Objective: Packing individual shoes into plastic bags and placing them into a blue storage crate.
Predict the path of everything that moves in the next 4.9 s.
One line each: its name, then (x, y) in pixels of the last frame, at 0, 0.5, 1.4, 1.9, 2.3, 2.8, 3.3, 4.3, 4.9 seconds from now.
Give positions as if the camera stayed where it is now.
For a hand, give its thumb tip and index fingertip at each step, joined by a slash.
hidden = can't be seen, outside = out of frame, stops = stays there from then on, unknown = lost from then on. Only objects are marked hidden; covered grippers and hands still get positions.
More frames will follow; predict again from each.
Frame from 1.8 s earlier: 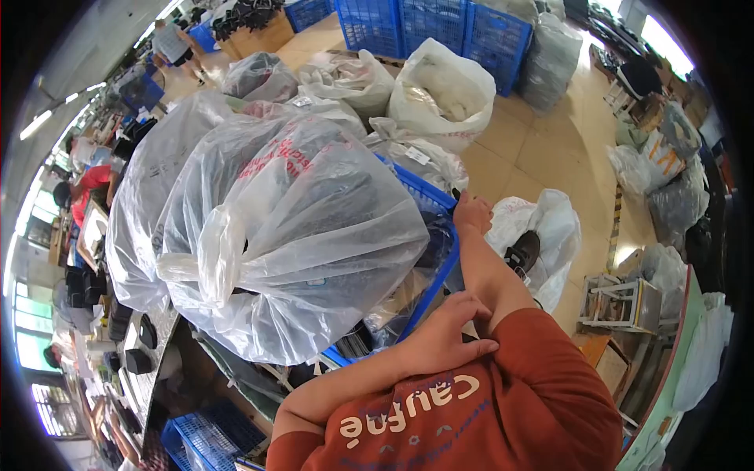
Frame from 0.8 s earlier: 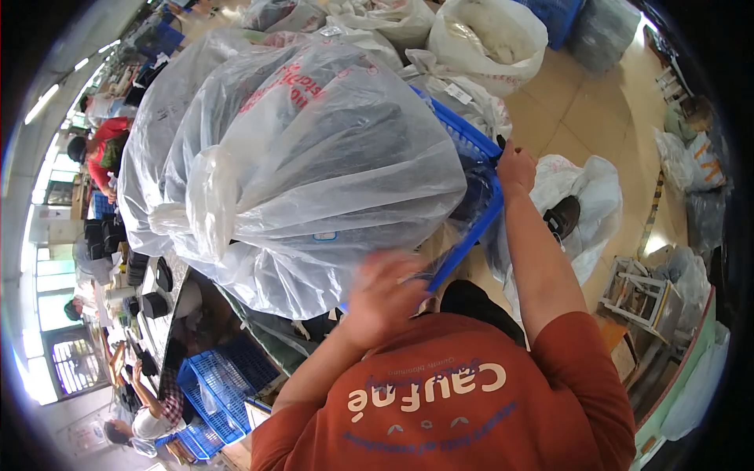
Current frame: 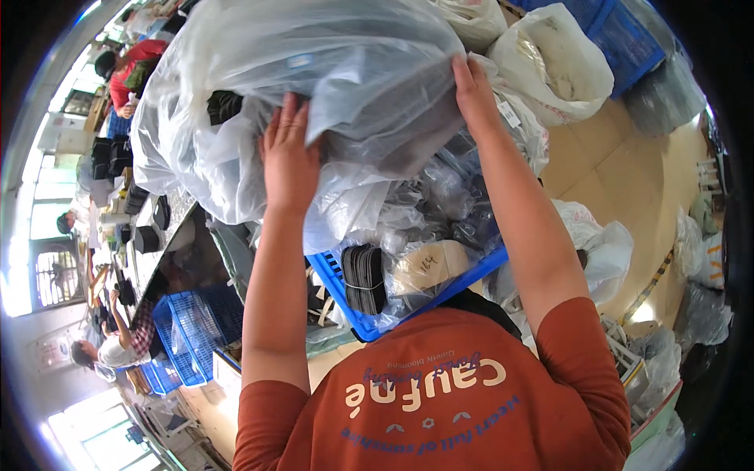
large translucent sack of dark parts: (336, 82) (332, 114) (328, 114) (328, 114) (328, 114) (328, 114) (328, 114) (328, 114) (314, 56)
clear bag of tan pieces: (424, 266) (424, 266) (422, 261) (448, 268) (454, 267) (454, 242) (489, 232) (474, 226) (412, 219)
left hand: (309, 142)/(307, 104) (336, 157)/(332, 115) (360, 211)/(360, 202) (477, 306)/(492, 271) (453, 306)/(461, 281) (414, 237)/(407, 222) (473, 297)/(490, 274) (376, 240)/(351, 213) (266, 93)/(297, 93)
right hand: (459, 57)/(451, 57) (456, 190)/(464, 177) (481, 247)/(483, 252) (522, 235)/(520, 211) (514, 231)/(519, 225) (521, 222)/(523, 204) (548, 206)/(560, 183) (531, 217)/(540, 210) (407, 135)/(403, 55)

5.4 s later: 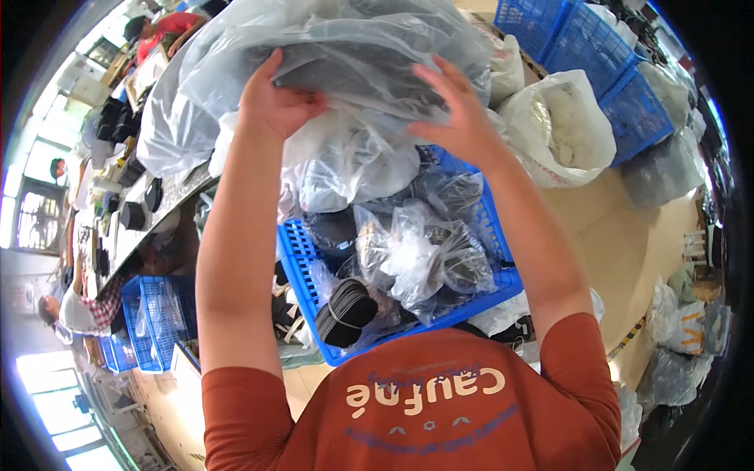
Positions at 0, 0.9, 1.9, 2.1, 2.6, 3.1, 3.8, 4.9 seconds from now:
large translucent sack of dark parts: (342, 59) (363, 57) (382, 54) (379, 60) (367, 68) (369, 81) stops
clear bag of black pieces: (465, 257) (465, 257) (477, 266) (474, 272) (494, 268) (491, 292) (425, 320) (409, 338)
clear bag of white pieces: hidden hidden (423, 227) (423, 227) (438, 219) (437, 237) (430, 197) (450, 237)
left hand: (282, 50)/(311, 72) (281, 47)/(312, 79) (279, 44)/(303, 80) (284, 44)/(307, 79) (288, 58)/(315, 87) (328, 181)/(338, 181) (413, 263)/(419, 241) (408, 282)/(416, 262)
right hand: (416, 132)/(426, 76) (443, 229)/(441, 223) (467, 263)/(466, 251) (465, 248)/(466, 247) (497, 257)/(502, 255) (468, 352)/(473, 349) (439, 344)/(436, 329) (424, 290)/(440, 278)

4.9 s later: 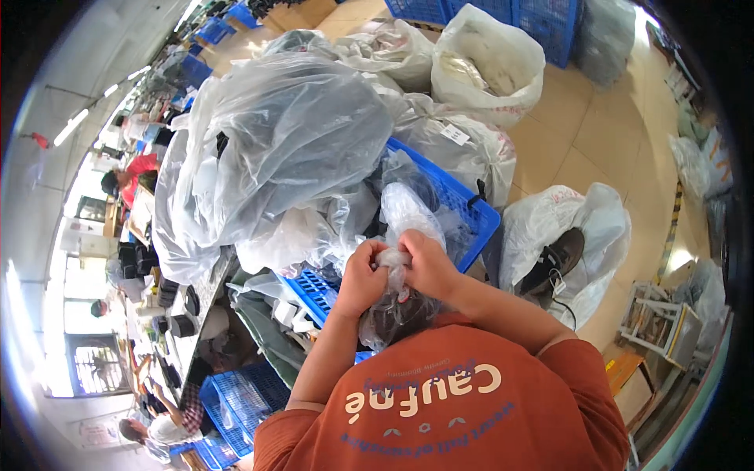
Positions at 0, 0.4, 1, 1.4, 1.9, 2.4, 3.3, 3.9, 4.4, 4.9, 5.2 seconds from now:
brown leather shoe with tag: (554, 261) (554, 261) (554, 261) (554, 261) (554, 261) (554, 261) (554, 261) (552, 262) (547, 260) (571, 271) (569, 295)
clear bag of black pieces: (398, 312) (398, 308) (397, 296) (401, 301) (366, 282) (393, 282) (382, 277) stops
clear bag of white pieces: (410, 214) (401, 214) (415, 181) (371, 211) (453, 177) (459, 205) (372, 196) (361, 209) (374, 207) (454, 176) (454, 176)
left hand: (386, 268)/(386, 249) (380, 271)/(371, 253) (341, 258)/(343, 249) (389, 272)/(364, 243) (331, 287)/(331, 278) (369, 258)/(334, 235) (350, 222)/(359, 212) (335, 228)/(350, 227) (342, 257)/(345, 249) (365, 312)/(368, 303) (496, 288)/(500, 268)
right hand: (398, 267)/(404, 251) (398, 267)/(395, 252) (407, 236)/(402, 227) (406, 237)/(389, 221) (474, 149)/(464, 145) (453, 167)/(437, 175) (441, 163)/(450, 154) (552, 281)/(559, 279) (546, 264)/(553, 259) (589, 266)/(587, 266) (629, 249)/(618, 245)

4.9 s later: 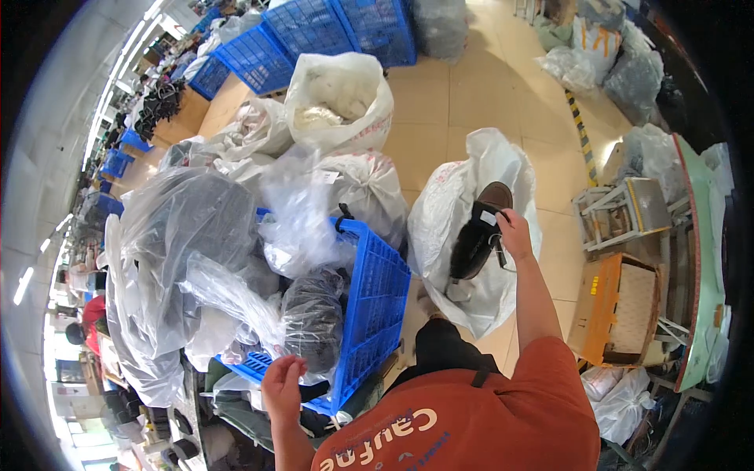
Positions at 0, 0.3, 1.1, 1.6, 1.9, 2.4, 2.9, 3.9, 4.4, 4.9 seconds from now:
brown leather shoe with tag: (479, 232) (442, 290) (311, 409) (275, 444) (266, 432) (252, 458) (267, 451) (261, 464) stops
left hand: (296, 366)/(296, 356) (360, 286)/(360, 268) (272, 294)/(284, 293) (290, 281)/(300, 272) (175, 332)/(184, 317) (338, 363)/(343, 356) (342, 353)/(342, 344) (339, 357)/(340, 347) (339, 358)/(341, 348) (340, 359)/(347, 347)
right hand: (495, 216)/(495, 217) (472, 169)/(469, 175) (279, 225)/(289, 236) (331, 288)/(322, 281) (348, 309)/(332, 298) (338, 355)/(325, 343) (337, 333)/(326, 333) (339, 331)/(329, 330) (342, 328)/(334, 328) (342, 320)/(330, 330)

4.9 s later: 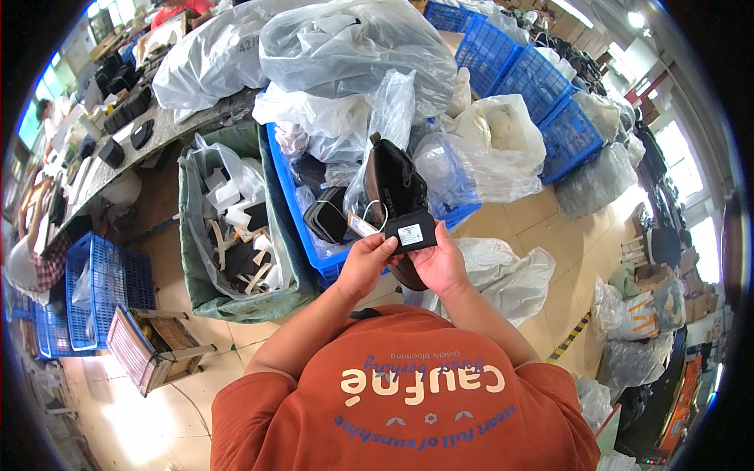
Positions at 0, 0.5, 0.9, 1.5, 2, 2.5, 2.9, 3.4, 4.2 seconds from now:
brown leather shoe with tag: (398, 208) (391, 201) (499, 174) (526, 270) (520, 243) stops
clear bag of white pieces: (459, 168) (459, 168) (459, 168) (459, 168) (468, 178) (486, 132) (468, 165) (484, 148) (447, 166)
left hand: (389, 241)/(400, 240) (385, 241)/(396, 239) (342, 250)/(352, 256) (387, 235)/(392, 236) (449, 179)/(450, 174) (388, 147)/(396, 137) (455, 164)/(467, 162) (479, 183)/(487, 182) (426, 184)/(426, 184)
right hand: (442, 222)/(422, 218) (435, 221)/(416, 216) (460, 231)/(459, 226) (496, 308)/(494, 307) (501, 269)/(502, 272) (496, 172)/(503, 162) (469, 179)/(477, 176) (508, 187)/(518, 191) (441, 182)/(452, 169)

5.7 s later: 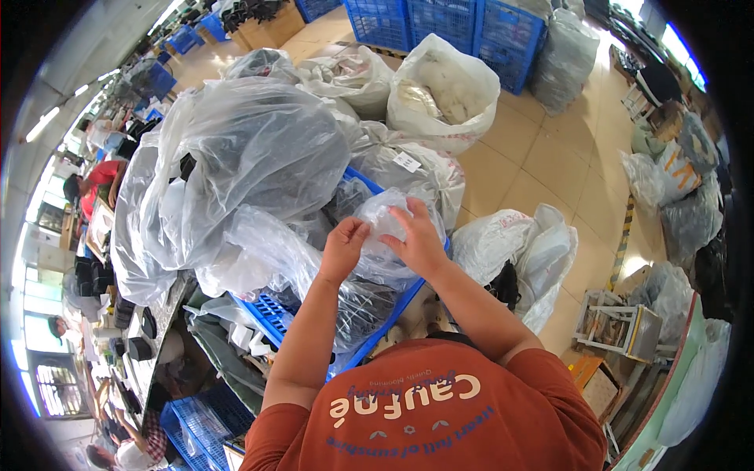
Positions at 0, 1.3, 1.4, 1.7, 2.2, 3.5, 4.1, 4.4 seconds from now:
left hand: (365, 230)/(367, 232) (372, 244)/(376, 240) (367, 242)/(372, 237) (353, 245)/(352, 222) (353, 242)/(359, 235) (371, 238)/(377, 216) (388, 237)/(391, 230) (381, 252)/(380, 247)
right hand: (389, 235)/(393, 214) (400, 266)/(401, 257) (401, 263)/(399, 253) (410, 253)/(410, 244) (413, 246)/(411, 238) (425, 276)/(430, 273) (426, 252)/(433, 249) (410, 249)/(404, 232)

